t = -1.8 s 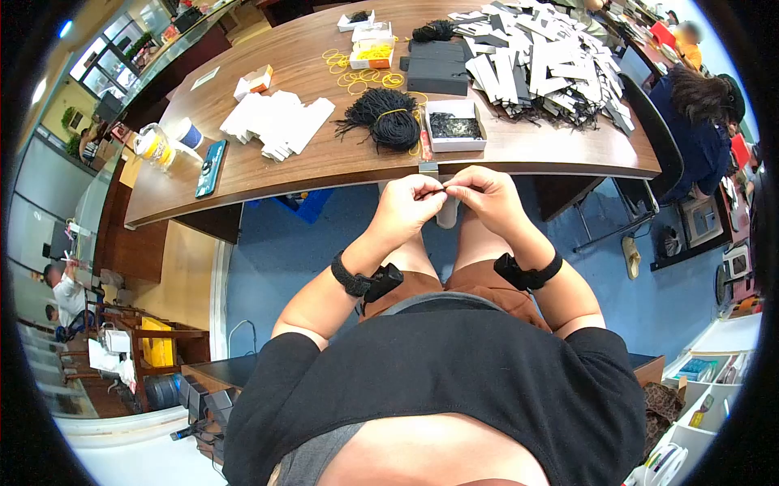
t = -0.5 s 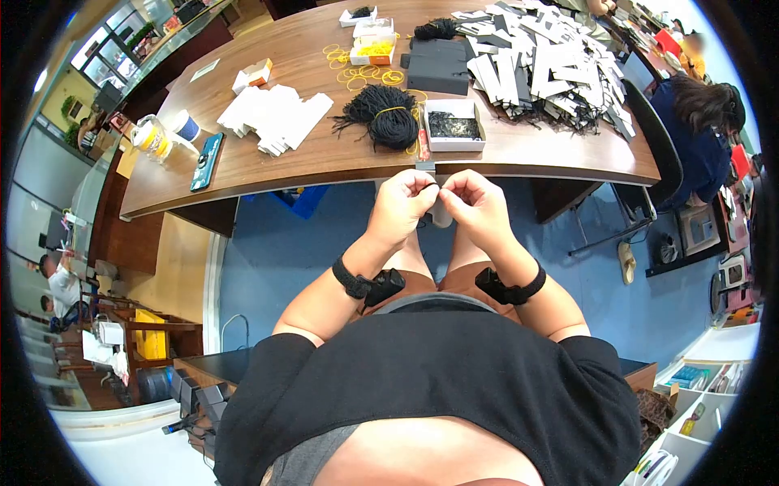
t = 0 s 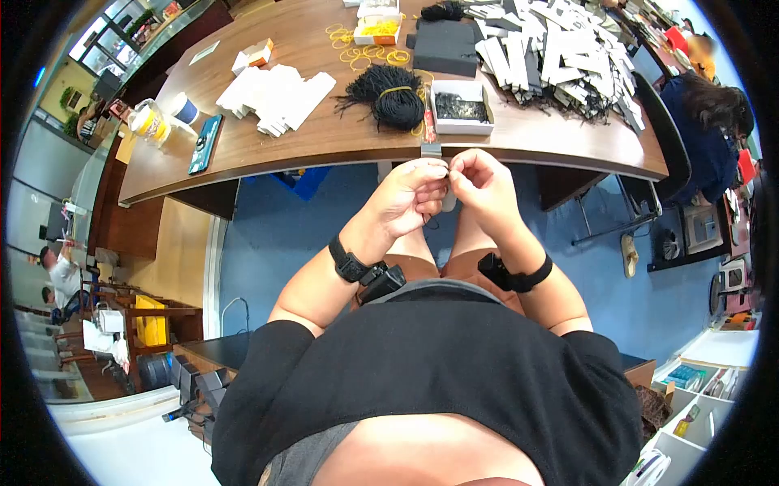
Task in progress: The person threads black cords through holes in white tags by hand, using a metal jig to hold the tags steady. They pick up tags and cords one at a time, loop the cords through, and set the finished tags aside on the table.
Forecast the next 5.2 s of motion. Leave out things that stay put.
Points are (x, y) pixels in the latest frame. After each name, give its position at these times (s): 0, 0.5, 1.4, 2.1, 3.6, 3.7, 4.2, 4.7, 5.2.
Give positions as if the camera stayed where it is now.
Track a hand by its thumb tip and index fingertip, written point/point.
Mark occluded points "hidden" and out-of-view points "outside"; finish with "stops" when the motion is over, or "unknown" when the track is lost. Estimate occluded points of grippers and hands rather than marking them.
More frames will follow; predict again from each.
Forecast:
black cord: (447, 173) (441, 157) (458, 167) (465, 168) (432, 197) (432, 198) (437, 202) (439, 178) (438, 177)
left hand: (439, 171)/(445, 172) (432, 162)/(439, 160) (450, 172)/(449, 168) (454, 178)/(458, 171) (430, 195)/(430, 198) (427, 198)/(427, 199) (422, 199)/(421, 196) (409, 171)/(406, 170) (428, 177)/(430, 176)
right hand: (450, 176)/(452, 171) (449, 173)/(451, 162) (472, 167)/(466, 159) (477, 164)/(472, 166) (436, 200)/(434, 191) (437, 201)/(438, 195) (446, 194)/(444, 195) (461, 159)/(460, 164) (440, 181)/(441, 176)

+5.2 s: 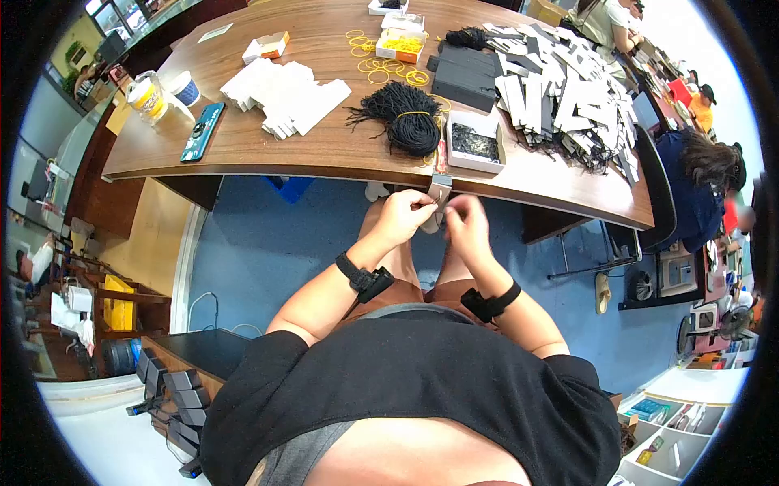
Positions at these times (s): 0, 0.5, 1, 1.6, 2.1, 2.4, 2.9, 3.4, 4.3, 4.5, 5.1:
black cord: (442, 208) (434, 206) (435, 204) (430, 218) (421, 223) (417, 227) (424, 235) (452, 239) hidden hidden hidden
white paper tag: (438, 194) (432, 199) (431, 207) (430, 232) (438, 217) hidden hidden hidden hidden hidden hidden
white paper tag: hidden hidden hidden hidden hidden hidden hidden hidden hidden (293, 119) (436, 208)
left hand: (433, 207)/(434, 205) (431, 215)/(433, 214) (430, 217)/(432, 216) (421, 229)/(422, 236) (405, 229)/(406, 233) (414, 219)/(420, 224) (429, 243)/(442, 219) (436, 254)/(433, 248) (308, 128)/(303, 124) (312, 133)/(307, 127) (430, 228)/(425, 232)
right hand: (443, 212)/(444, 206) (444, 200)/(446, 190) (445, 202)/(446, 195) (436, 210)/(439, 205) (465, 205)/(456, 201) (429, 239)/(428, 224) (429, 238)/(430, 236) (483, 218)/(475, 221) (498, 182)/(502, 161) (465, 212)/(464, 202) (441, 212)/(443, 215)

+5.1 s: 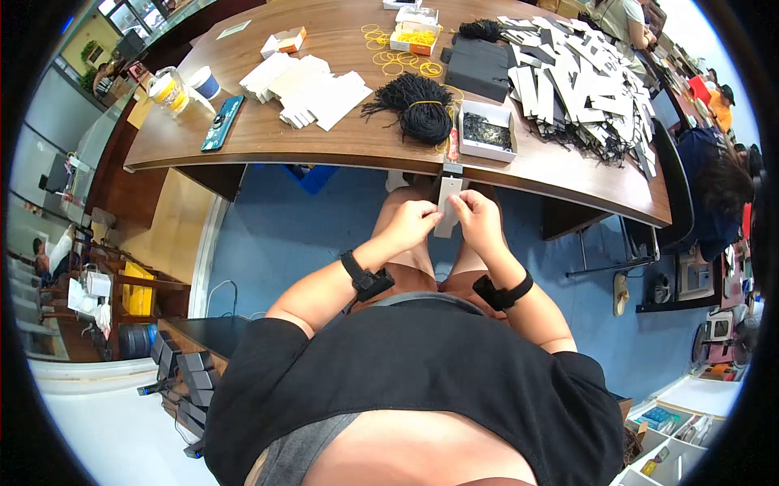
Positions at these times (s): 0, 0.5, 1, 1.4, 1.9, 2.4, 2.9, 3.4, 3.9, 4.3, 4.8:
black cord: hidden hidden (427, 131) (431, 162) (442, 179) (461, 193) (469, 199) (449, 195) (434, 199) (448, 181) (447, 173)
left hand: (442, 215)/(437, 219) (441, 196)/(434, 198) (419, 192)/(415, 191) (417, 141)/(438, 155) (430, 147)/(441, 159) (463, 203)/(466, 207) (461, 222)/(464, 225) (440, 208)/(452, 184) (445, 189)/(450, 191) (445, 184)/(447, 184) (444, 174)/(448, 175)
right hand: (452, 199)/(454, 202) (460, 182)/(470, 190) (431, 130)/(434, 128) (434, 181)/(439, 181) (450, 212)/(449, 208) (476, 181)/(463, 184) (483, 175)/(455, 178) (464, 195)/(460, 185) (454, 185)/(441, 179) (481, 136)/(485, 133) (483, 128)/(484, 131)

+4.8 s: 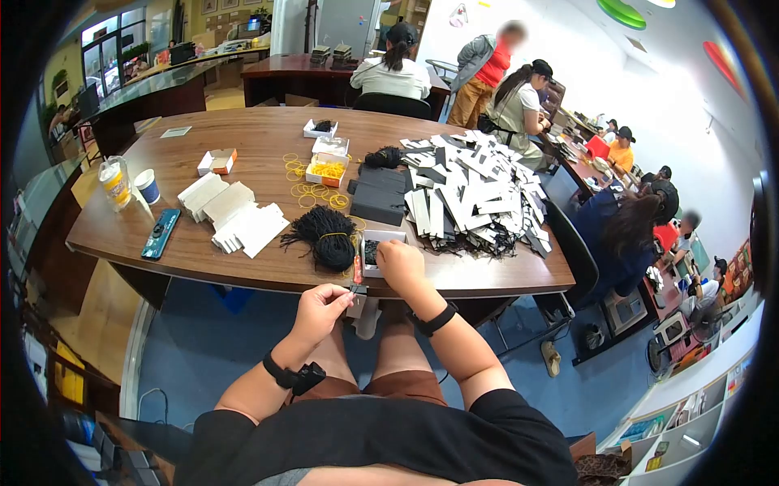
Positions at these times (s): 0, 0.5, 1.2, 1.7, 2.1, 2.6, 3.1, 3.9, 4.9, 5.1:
black cord: (352, 295) (351, 291) (344, 291) (346, 298) (350, 299) (351, 302) (346, 305) (330, 342) stops
small black safety pin: hidden hidden (362, 285) (351, 297) (354, 297) (354, 301) (348, 302) hidden (354, 303) hidden
left hand: (350, 296)/(353, 296) (348, 292)/(351, 294) (341, 296)/(343, 293) (343, 301)/(344, 298) (347, 302)/(350, 299) (348, 305)/(351, 301) (345, 306)/(348, 305) stops
right hand: (381, 253)/(383, 255) (390, 244)/(390, 240) (366, 286)/(360, 280) (357, 298)/(355, 266) (362, 299)/(359, 267) (360, 307)/(354, 281) (351, 309)/(352, 302) (360, 314)/(352, 300) (359, 309)/(359, 297) (358, 311)/(353, 295)

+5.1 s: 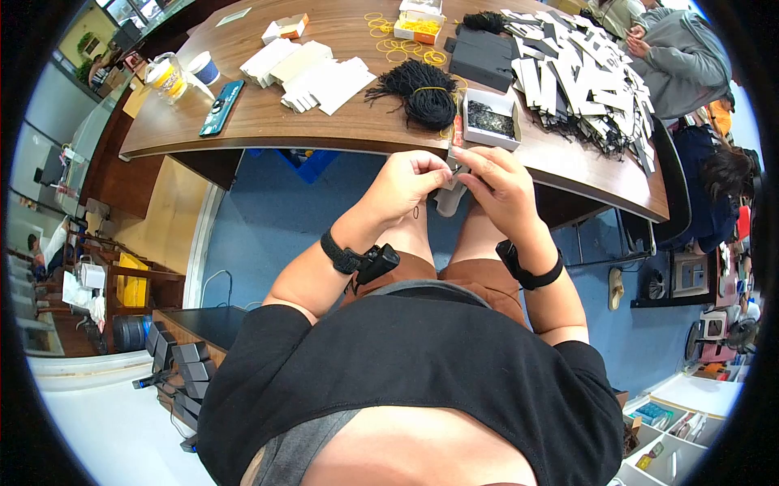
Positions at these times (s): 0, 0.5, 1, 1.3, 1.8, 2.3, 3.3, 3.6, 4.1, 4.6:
black cord: (416, 210) (417, 225) (453, 175) (444, 180) (455, 182) (463, 185) (444, 210) (434, 194) (435, 202) (453, 191)
left hand: (447, 174)/(450, 176) (443, 178)/(447, 183) (439, 175)/(432, 180) (430, 170)/(430, 177) (441, 174)/(436, 184) (462, 192)/(461, 189) (441, 217)/(442, 210) (434, 203)/(435, 199) (439, 203)/(439, 195) (449, 194)/(452, 190)
right hand: (462, 177)/(459, 155) (461, 187)/(457, 171) (470, 183)/(473, 173) (470, 183)/(472, 174) (472, 188)/(474, 182) (470, 190)/(471, 184) (449, 217)/(453, 208) (445, 200)/(446, 195) (450, 203)/(451, 202) (461, 187)/(459, 204)

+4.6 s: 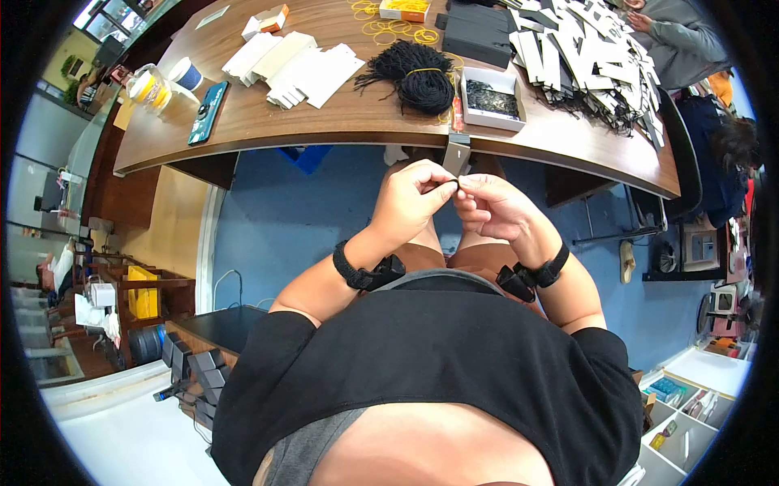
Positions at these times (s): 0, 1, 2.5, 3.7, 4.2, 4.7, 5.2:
black cord: (456, 183) (462, 180) (487, 183) (493, 176) (491, 178) (472, 179) (461, 179)
left hand: (452, 186)/(455, 182) (459, 174)/(464, 175) (479, 190)/(480, 185) (481, 180)/(483, 174) (481, 184)/(479, 180) (465, 175)/(469, 183) (454, 176)/(454, 178)
right hand: (464, 179)/(464, 196) (475, 181)/(474, 173) (497, 191)/(495, 184) (498, 181)/(497, 184) (500, 178)/(500, 171) (481, 181)/(483, 173) (473, 189)/(472, 179)

